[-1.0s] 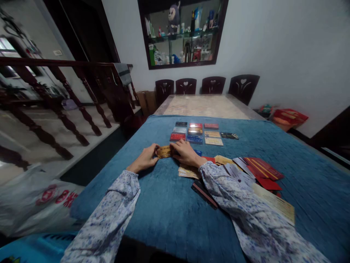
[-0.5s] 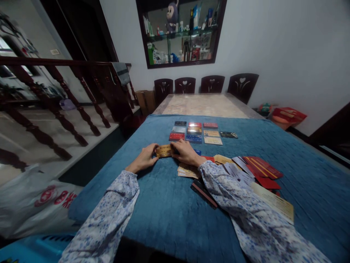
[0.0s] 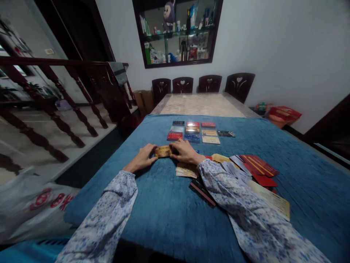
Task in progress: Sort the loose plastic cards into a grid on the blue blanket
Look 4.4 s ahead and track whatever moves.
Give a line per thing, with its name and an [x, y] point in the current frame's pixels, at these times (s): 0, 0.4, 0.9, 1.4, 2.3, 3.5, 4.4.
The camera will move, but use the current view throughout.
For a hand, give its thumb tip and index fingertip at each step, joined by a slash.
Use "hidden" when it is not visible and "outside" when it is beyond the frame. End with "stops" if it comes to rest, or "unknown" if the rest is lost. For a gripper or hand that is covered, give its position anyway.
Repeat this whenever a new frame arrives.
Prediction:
gold-orange plastic card: [164, 151] [165, 150] [171, 144] [182, 137] [191, 129] stops
left hand: [156, 158]/[158, 149] [157, 157]/[160, 149] [164, 150]/[166, 142] [175, 142]/[177, 135] [184, 134]/[185, 129] stops
right hand: [171, 156]/[170, 149] [172, 154]/[171, 149] [178, 149]/[178, 145] [189, 142]/[189, 139] [197, 135]/[197, 132] stops

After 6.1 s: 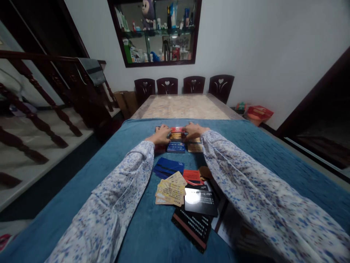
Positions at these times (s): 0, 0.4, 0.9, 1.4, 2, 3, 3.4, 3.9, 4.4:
yellow printed plastic card: [173, 191] [173, 191] [173, 191] [173, 191] [173, 191] [170, 188] [168, 184] stops
left hand: [169, 141]/[172, 134] [169, 138]/[171, 138] [163, 149]/[164, 152] [159, 166]/[160, 169] [159, 181]/[162, 181] [163, 194]/[168, 187] [163, 190]/[165, 185] [160, 189]/[163, 187] [161, 187]/[166, 186]
right hand: [183, 142]/[183, 134] [183, 135]/[182, 134] [183, 143]/[183, 145] [184, 157]/[185, 158] [184, 179]/[182, 176] [173, 203]/[177, 188] [171, 189]/[173, 180] [172, 186]/[173, 178] [174, 182]/[174, 177]

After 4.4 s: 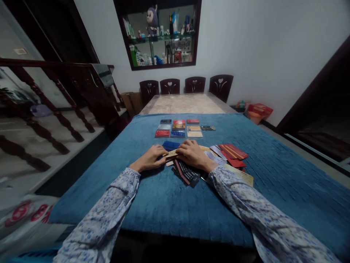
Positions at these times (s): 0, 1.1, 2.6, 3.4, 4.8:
yellow printed plastic card: [172, 154] [172, 151] [172, 148] [175, 147] [194, 133]
left hand: [167, 157]/[170, 159] [163, 151]/[168, 146] [163, 151]/[168, 143] [168, 154]/[170, 143] [187, 139]/[188, 134]
right hand: [176, 156]/[176, 154] [182, 149]/[177, 145] [182, 152]/[177, 140] [182, 153]/[179, 141] [202, 139]/[200, 137]

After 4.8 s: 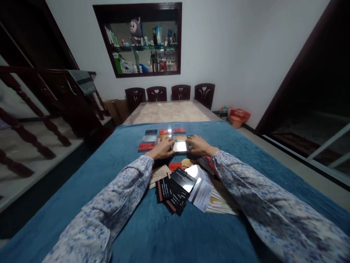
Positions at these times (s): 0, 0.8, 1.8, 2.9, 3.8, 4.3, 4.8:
left hand: [173, 152]/[175, 146] [174, 150]/[175, 147] [175, 149]/[175, 147] [157, 154]/[161, 155] [148, 178]/[152, 177] [151, 185]/[152, 181] [150, 184]/[152, 183]
right hand: [189, 151]/[188, 148] [188, 149]/[187, 147] [189, 149]/[186, 147] [181, 144]/[179, 148] [164, 174]/[162, 170] [167, 180]/[164, 177] [161, 176]/[161, 175]

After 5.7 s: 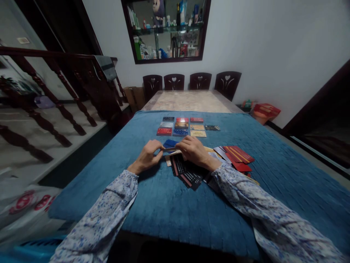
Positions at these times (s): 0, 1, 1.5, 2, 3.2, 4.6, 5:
pale yellow printed plastic card: [171, 149] [171, 150] [170, 149] [171, 148] [173, 148] [183, 143] [191, 139]
left hand: [162, 150]/[164, 152] [161, 152]/[165, 148] [163, 155]/[167, 146] [164, 154]/[166, 143] [164, 153]/[167, 144] [174, 147]/[178, 140] [181, 143]/[185, 137]
right hand: [179, 147]/[174, 148] [180, 150]/[173, 144] [181, 150]/[174, 142] [181, 149]/[176, 139] [180, 152]/[178, 143] [190, 148]/[189, 141] [198, 144]/[197, 138]

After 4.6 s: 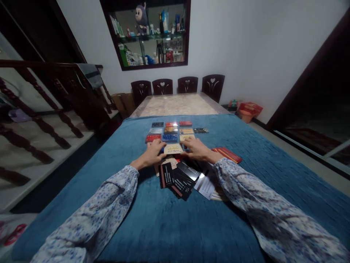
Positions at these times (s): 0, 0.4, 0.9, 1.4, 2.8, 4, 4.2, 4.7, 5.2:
pale yellow printed plastic card: [173, 149] [181, 144] [187, 138] stops
left hand: [164, 154]/[168, 147] [172, 150]/[175, 143] [178, 144]/[181, 138] [179, 141]/[182, 136] [179, 141]/[180, 140] [172, 146]/[178, 141] [169, 149]/[174, 145] [167, 164]/[170, 152] [163, 158]/[165, 151]
right hand: [180, 154]/[179, 147] [189, 149]/[187, 143] [193, 144]/[192, 139] [194, 141]/[193, 137] [195, 142]/[193, 140] [198, 139]/[195, 134] [196, 140]/[192, 136] [184, 144]/[180, 141] [173, 154]/[169, 152]

